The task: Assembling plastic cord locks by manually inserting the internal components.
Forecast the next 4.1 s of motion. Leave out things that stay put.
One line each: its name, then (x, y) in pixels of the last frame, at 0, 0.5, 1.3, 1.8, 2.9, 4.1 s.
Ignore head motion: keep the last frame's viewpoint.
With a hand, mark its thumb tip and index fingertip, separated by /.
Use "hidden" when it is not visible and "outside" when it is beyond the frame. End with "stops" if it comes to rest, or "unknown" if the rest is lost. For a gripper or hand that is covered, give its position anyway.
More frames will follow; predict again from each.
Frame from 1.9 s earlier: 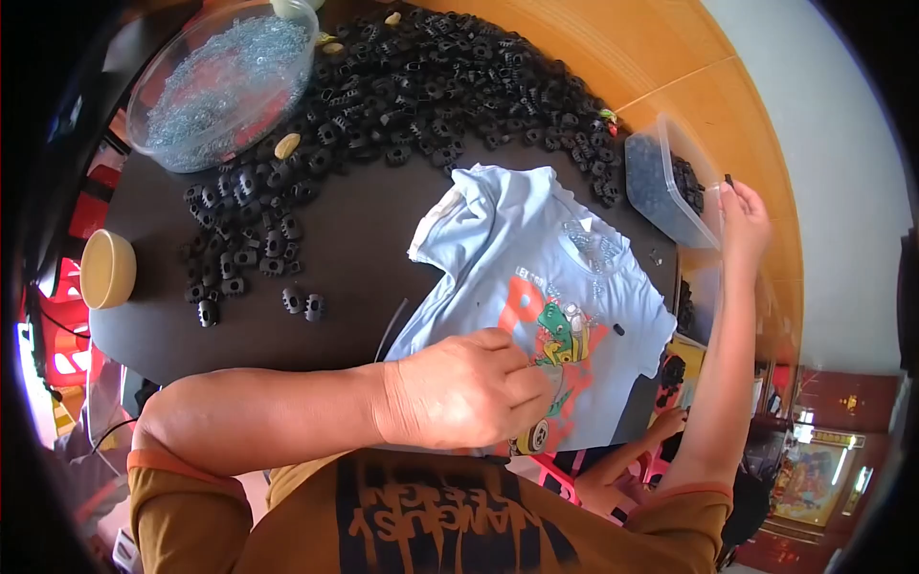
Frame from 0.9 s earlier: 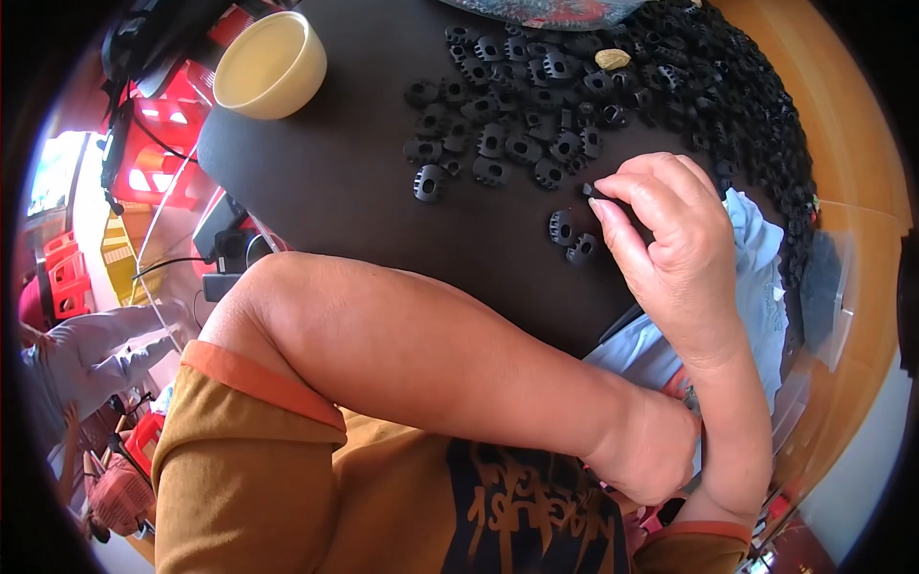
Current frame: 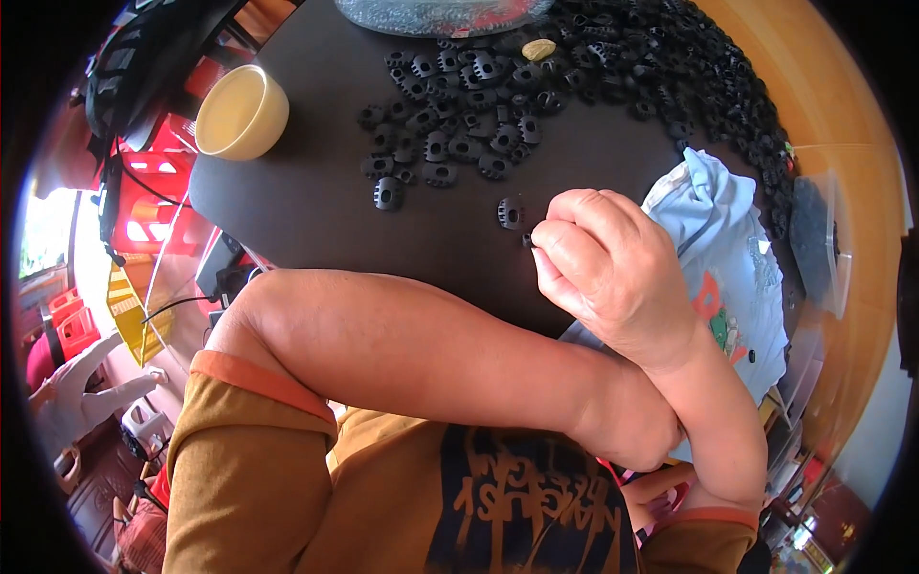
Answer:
black cord lock housing: (528, 241) (784, 290) (721, 326) hidden (657, 393) (730, 328)
black cord lock plunger: hidden hidden (708, 302) hidden hidden (727, 293)
left hand: (630, 443)/(638, 440) (751, 339)/(787, 346) (724, 325)/(723, 289) (741, 271)/(739, 275) (752, 300)/(759, 303) (736, 322)/(744, 313)
right hand: (558, 251)/(553, 238) (779, 297)/(773, 278) (739, 345)/(725, 323) (695, 438)/(669, 432) (682, 436)/(654, 414) (713, 342)/(721, 330)

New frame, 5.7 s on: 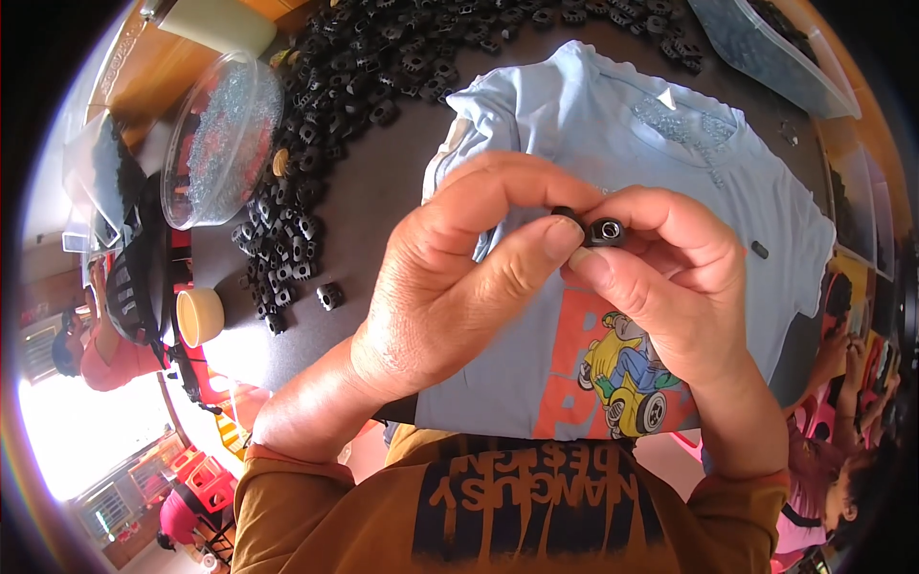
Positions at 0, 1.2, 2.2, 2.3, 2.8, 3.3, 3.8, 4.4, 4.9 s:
black cord lock housing: (606, 232) (592, 241) hidden hidden (590, 246) (594, 247) hidden hidden hidden
black cord lock plunger: (566, 217) (577, 232) hidden hidden (579, 220) hidden hidden hidden hidden
left hand: (550, 222)/(564, 149) (543, 239)/(576, 207) (563, 262)/(595, 205) (560, 255)/(593, 191) (549, 256)/(576, 164) (559, 260)/(579, 179) (568, 286)/(587, 228) (599, 408)/(598, 386) (599, 400)/(603, 379)
right hand: (590, 270)/(580, 225) (593, 266)/(590, 224) (609, 274)/(576, 244) (616, 260)/(576, 237) (633, 242)/(574, 223) (618, 246)/(578, 213) (788, 50)/(771, 29) (428, 122)/(416, 101) (417, 116)/(421, 102)

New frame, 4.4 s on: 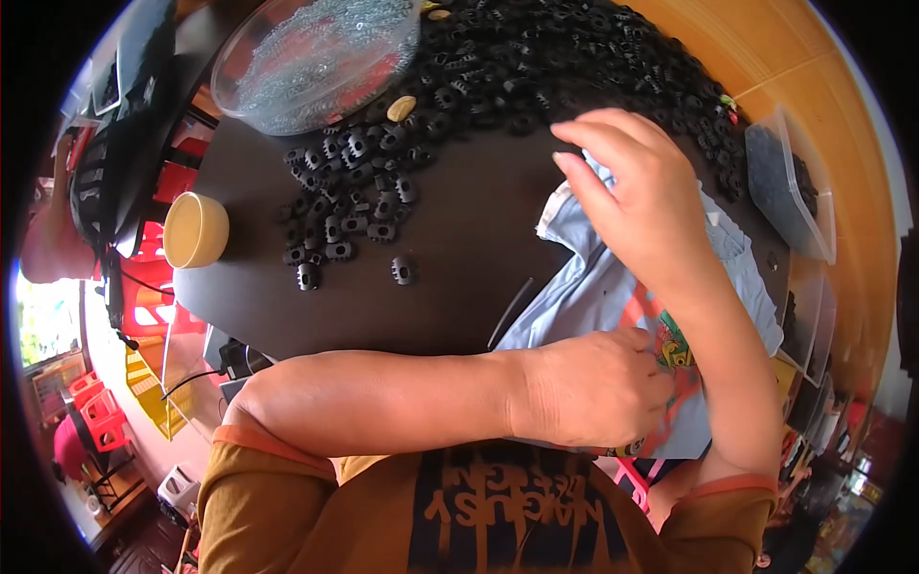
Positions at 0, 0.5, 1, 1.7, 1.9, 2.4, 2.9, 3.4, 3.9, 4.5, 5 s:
black cord lock housing: hidden (561, 136) (763, 281) (761, 264) (764, 263) (762, 263) (753, 300) (719, 323) (712, 326) (711, 308) (705, 321)
small metal spring: hidden hidden hidden hidden hidden hidden (699, 306) (695, 313) (690, 306) (677, 276) (710, 313)
left hand: (615, 428)/(620, 410) (617, 421)/(625, 405) (614, 370)/(651, 354) (661, 299)/(682, 290) (689, 316)/(705, 306) (692, 320)/(701, 317) (690, 308)/(695, 295) (677, 318)/(691, 303) (690, 289)/(683, 294) (671, 277)/(666, 264) (694, 311)/(706, 299)
right hand: (574, 159)/(574, 137) (580, 153)/(586, 144) (777, 287)/(765, 262) (775, 272)/(767, 255) (777, 271)/(768, 254) (772, 274)/(762, 252) (763, 302)/(749, 277) (703, 329)/(698, 316) (694, 326)/(698, 319) (700, 315)/(704, 293) (697, 340)/(712, 310)

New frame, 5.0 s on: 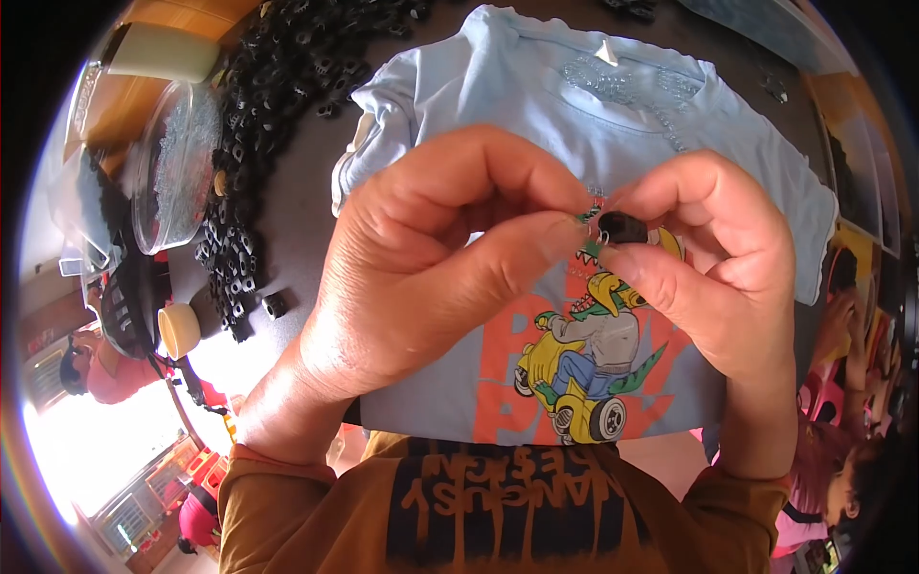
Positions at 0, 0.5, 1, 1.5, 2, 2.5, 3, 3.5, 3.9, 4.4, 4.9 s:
black cord lock housing: (622, 228) (616, 245) (643, 227) (671, 206) (700, 185) (653, 238) (614, 263) (613, 249) (610, 252) (610, 250) (605, 262)
small metal spring: (592, 218) (595, 234) (632, 215) (667, 197) (699, 180) (651, 231) (609, 257) (609, 244) (603, 247) hidden hidden
black cord lock plunger: hidden hidden hidden hidden hidden (559, 225) (585, 242) (583, 231) (584, 235) (591, 234) (586, 247)
left hand: (550, 228)/(566, 195) (562, 241)/(574, 212) (592, 275)/(577, 258) (591, 290)/(612, 230) (339, 108)/(335, 112) (524, 251)/(547, 205) (565, 236)/(580, 208) (567, 225)/(575, 206) (563, 230)/(572, 217) (549, 257)/(568, 227) (542, 267)/(561, 242)
right hand: (616, 267)/(628, 203) (613, 286)/(624, 236) (627, 278)/(641, 225) (696, 231)/(715, 207) (700, 221)/(702, 177) (663, 273)/(661, 219) (616, 299)/(628, 249) (609, 286)/(622, 234) (604, 295)/(620, 243) (600, 299)/(616, 249) (596, 312)/(610, 259)

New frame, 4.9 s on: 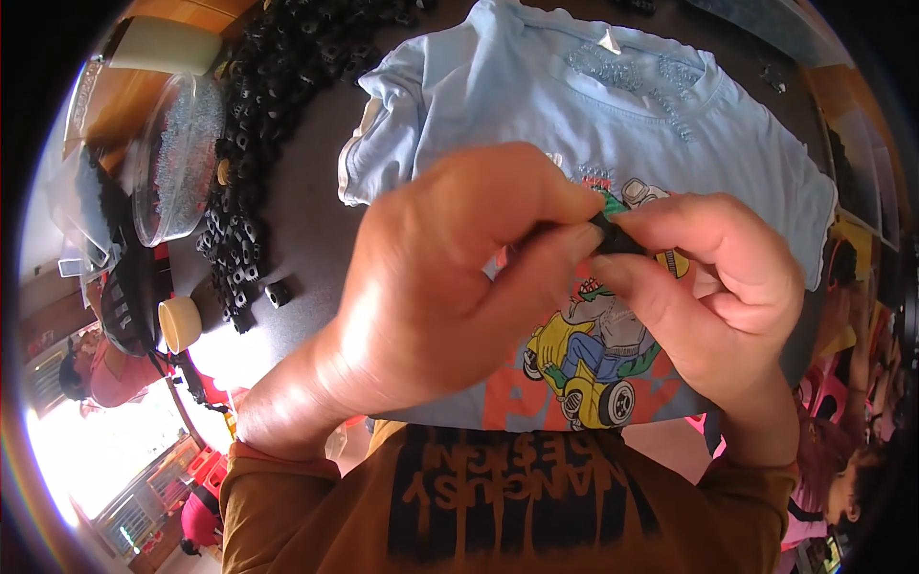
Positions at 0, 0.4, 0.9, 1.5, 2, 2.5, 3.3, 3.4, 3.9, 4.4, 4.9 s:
black cord lock housing: (617, 240) (631, 217) (616, 230) hidden hidden hidden hidden hidden hidden hidden hidden
black cord lock housing: hidden hidden hidden hidden hidden (297, 165) (656, 143) (640, 167) (658, 145) (676, 121) (696, 93)
left hand: (555, 244)/(574, 220) (590, 264)/(623, 180) (577, 257)/(597, 209) (607, 330)/(652, 285) (645, 343)/(654, 328) (643, 342)/(662, 329) (603, 206)/(608, 163) (594, 204)/(599, 160) (631, 186)/(611, 170) (590, 263)/(606, 225) (513, 176)/(546, 155)
right hand: (609, 289)/(622, 236) (638, 249)/(654, 218) (621, 259)/(616, 229) unknown

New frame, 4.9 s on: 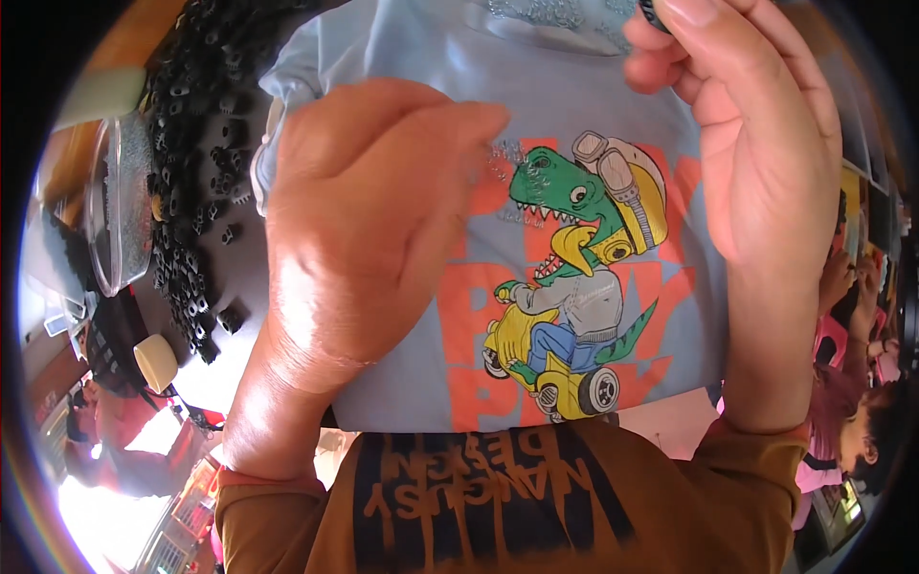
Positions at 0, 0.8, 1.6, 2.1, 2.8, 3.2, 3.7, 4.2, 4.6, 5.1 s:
black cord lock housing: (655, 13) (611, 35) (546, 137) (540, 118) (584, 169) (595, 140) (610, 99) (586, 122) (563, 157) (548, 203)
small metal spring: (504, 151) (493, 155) (486, 135) (471, 145) hidden hidden (613, 95) (587, 118) (560, 152) (539, 202)
black cord lock plunger: hidden hidden hidden hidden hidden hidden hidden hidden (270, 198) (489, 205)
left hand: (434, 153)/(470, 120) (466, 163)/(480, 118) (440, 133)/(464, 112) (422, 134)/(452, 114) (494, 190)/(502, 151) (554, 241)/(558, 145) (209, 198)/(211, 169) (224, 211)/(214, 197) (259, 233)/(236, 194) (444, 240)/(453, 183)
right hand: outside (635, 44)/(606, 24) (557, 202)/(526, 128) (561, 177)/(504, 86) (575, 217)/(550, 156) (622, 159)/(608, 109) (599, 136)/(587, 79) (583, 165)/(567, 108) (564, 202)/(542, 137) (552, 263)/(536, 191)

